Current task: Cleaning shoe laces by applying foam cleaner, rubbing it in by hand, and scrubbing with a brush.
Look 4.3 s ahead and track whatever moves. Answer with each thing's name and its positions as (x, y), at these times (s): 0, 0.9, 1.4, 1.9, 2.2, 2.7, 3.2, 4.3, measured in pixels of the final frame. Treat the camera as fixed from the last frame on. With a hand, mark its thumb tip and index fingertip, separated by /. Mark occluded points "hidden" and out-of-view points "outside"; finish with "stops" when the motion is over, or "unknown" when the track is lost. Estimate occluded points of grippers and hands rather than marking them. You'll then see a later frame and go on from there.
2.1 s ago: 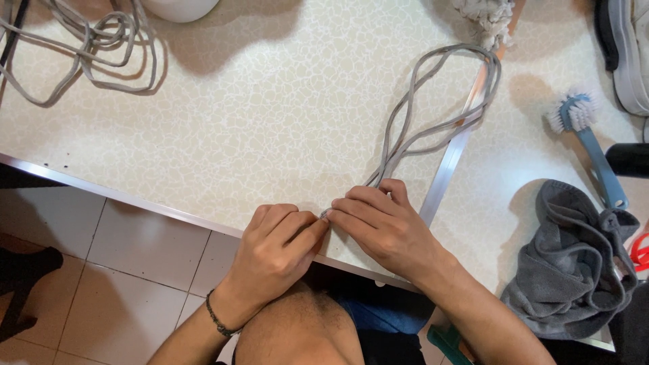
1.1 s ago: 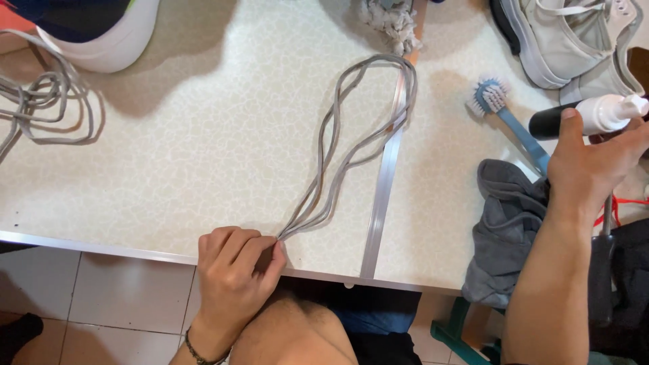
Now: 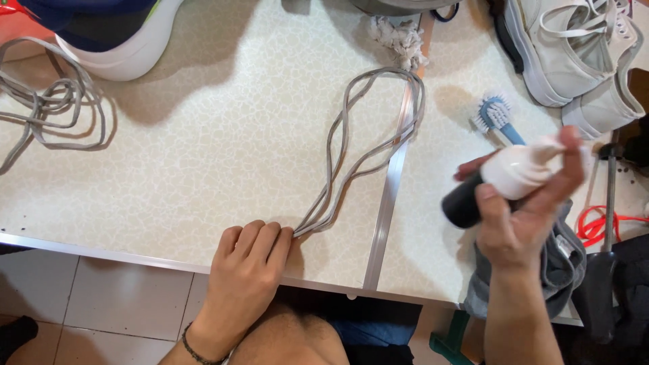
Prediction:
grey shoelace: (355, 150) (356, 144) (265, 188) (289, 187) (279, 191) (289, 189) (291, 189) (298, 192)
black and white foam pump bottle: (507, 177) (385, 231) (355, 242) (340, 218) (336, 218) (333, 215) (339, 207) (350, 183)
left hand: (287, 229)/(285, 235) (299, 212)/(305, 215) (206, 147)/(253, 158) (240, 145)/(263, 122) (214, 143)/(259, 144) (260, 144)/(281, 122) (263, 147)/(291, 128) (250, 144)/(289, 134)
right hand: (496, 179)/(575, 136) (365, 242)/(375, 199) (329, 252)/(345, 205) (325, 225)/(319, 184) (326, 226)/(316, 188) (321, 223)/(312, 185) (325, 215)/(322, 179) (345, 186)/(326, 158)

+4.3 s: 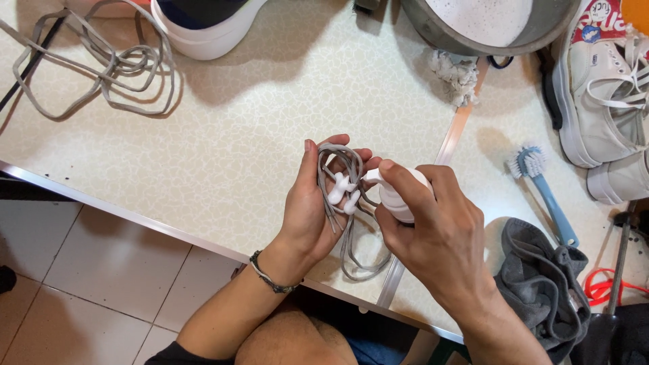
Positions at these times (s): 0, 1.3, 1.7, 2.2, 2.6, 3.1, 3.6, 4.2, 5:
grey shoelace: (343, 195) (324, 185) (364, 204) (357, 192) (345, 199) (336, 188) (342, 197) (339, 196) (328, 196)
black and white foam pump bottle: (400, 196) (390, 286) (416, 244) (402, 243) (425, 231) (381, 215) (393, 210) (393, 215) (405, 222)
left hand: (309, 141)/(346, 139) (253, 129)/(306, 114) (342, 160)/(361, 154) (379, 191)/(385, 162) (337, 147)/(351, 167) (333, 149)/(346, 160) (343, 156)/(361, 165) (332, 152)/(359, 152) (317, 146)/(335, 152)
right hand: (390, 198)/(387, 168) (387, 283)/(393, 221) (391, 239)/(428, 186) (374, 245)/(411, 193) (394, 232)/(426, 195) (372, 217)/(368, 192) (392, 213)/(376, 191) (386, 213)/(381, 195) (388, 221)/(400, 202)

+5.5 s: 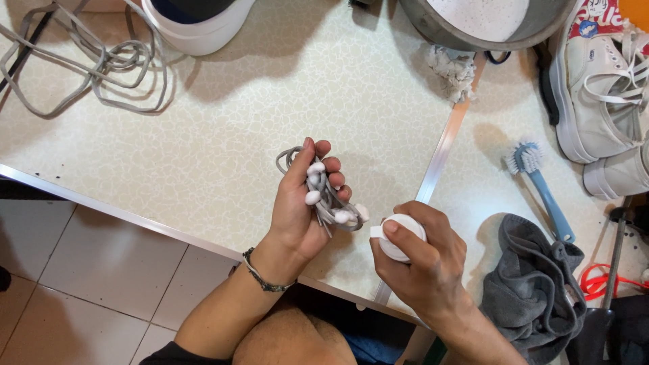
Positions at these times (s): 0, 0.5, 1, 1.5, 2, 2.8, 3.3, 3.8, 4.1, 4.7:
grey shoelace: (324, 195) (329, 194) (323, 194) (321, 187) (382, 182) hidden hidden (438, 170) (417, 176) hidden
black and white foam pump bottle: (402, 238) (396, 215) (505, 199) (536, 197) stops
left hand: (309, 141)/(325, 147) (319, 147)/(336, 155) (314, 143)/(326, 152) (252, 146)/(325, 146) (378, 177)/(392, 131) (397, 151)/(396, 92) (419, 166)/(423, 105) (435, 179)/(437, 132) (413, 162)/(421, 151) (455, 200)/(465, 143)
right hand: (382, 222)/(393, 227) (391, 203)/(382, 197) (485, 199)/(561, 183) (520, 203)/(628, 241) (385, 207)/(420, 140) (390, 200)/(419, 136) (411, 188)/(440, 127) (477, 125)/(490, 87) (489, 141)/(468, 89) (488, 149)/(465, 96)

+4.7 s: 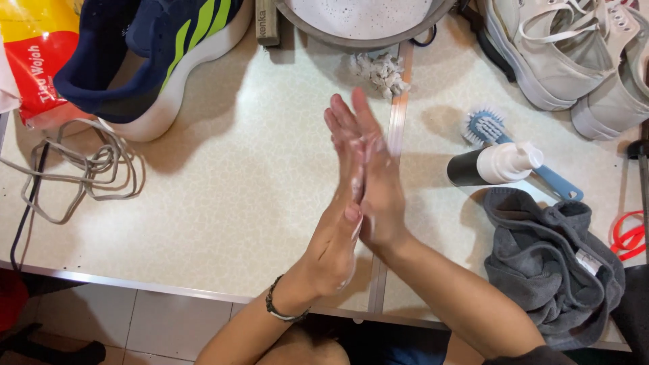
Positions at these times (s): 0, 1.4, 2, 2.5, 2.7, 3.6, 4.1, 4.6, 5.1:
grey shoelace: hidden hidden (336, 197) (329, 196) (308, 195) (386, 157) (363, 170) (334, 186) (334, 186)
white tissue: (7, 86) (7, 86) (7, 86) (7, 86) (7, 86) (7, 86) (7, 86) (7, 86) (7, 65)
left hand: (351, 202)/(356, 144) (355, 205)/(365, 150) (293, 165)/(335, 136) (263, 152)/(261, 109) (272, 143)/(263, 101) (341, 191)/(346, 145) (294, 187)/(286, 125) outside outside
right hand: (376, 144)/(356, 98) (355, 179)/(346, 116) (421, 105)/(390, 73) (322, 167)/(331, 109) (313, 191)/(308, 134) (435, 96)/(383, 91) (370, 182)/(355, 135) (373, 184)/(363, 142) (361, 202)/(352, 157)

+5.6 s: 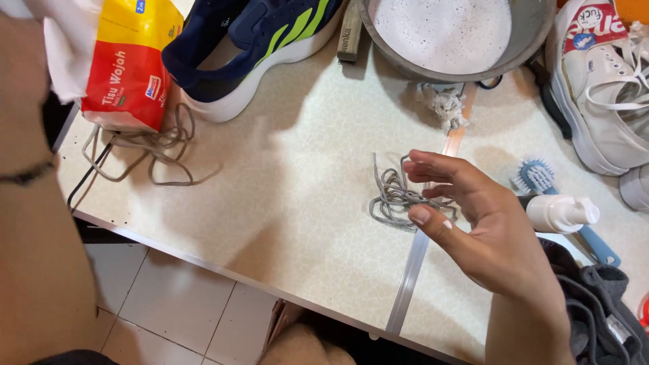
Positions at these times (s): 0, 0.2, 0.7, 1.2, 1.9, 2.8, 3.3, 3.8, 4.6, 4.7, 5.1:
white tissue: (216, 71) (306, 105) (351, 201) (353, 218) (421, 193) (381, 196) (387, 201) (374, 227) (319, 182) (306, 172) (371, 222)
right hand: (415, 209)/(411, 161) (467, 210)/(444, 126) (383, 257)/(346, 245) (375, 226)/(370, 175) (421, 176)/(430, 165) (398, 182)/(388, 168) (403, 164)/(388, 179) (380, 234)/(368, 231) (351, 332)/(324, 214) (353, 319)/(333, 270) (350, 259)/(334, 209)

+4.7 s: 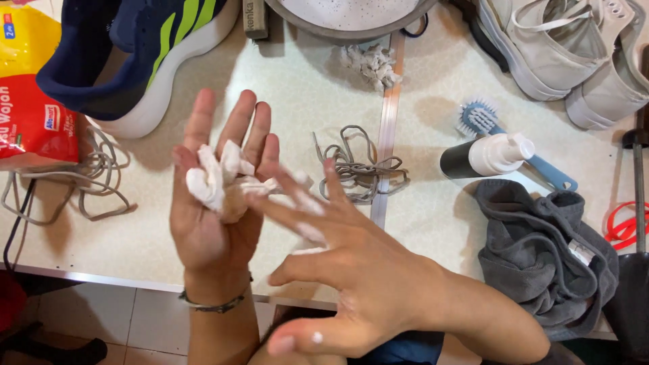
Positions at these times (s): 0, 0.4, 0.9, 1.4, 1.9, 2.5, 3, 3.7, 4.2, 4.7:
white tissue: (223, 180) (306, 217) (312, 209) (328, 186) (336, 199) (265, 202) (293, 201) (328, 226) (348, 251) (346, 201)
left hand: (184, 154)/(214, 98) (299, 205)/(321, 184) (304, 222)/(291, 235) (321, 198)/(318, 183) (333, 213)/(332, 202) (293, 197)/(298, 201) (262, 170)/(292, 171) (274, 265)/(312, 122) (309, 174)/(243, 116) (306, 237)/(237, 128)
right hand: (282, 332)/(271, 278) (298, 258)/(268, 211) (301, 247)/(316, 224) (312, 258)/(294, 197) (311, 200)/(307, 179) (308, 220)/(278, 209) (276, 235)/(278, 162) (347, 189)/(303, 146) (358, 228)/(306, 209) (344, 162)/(307, 157)

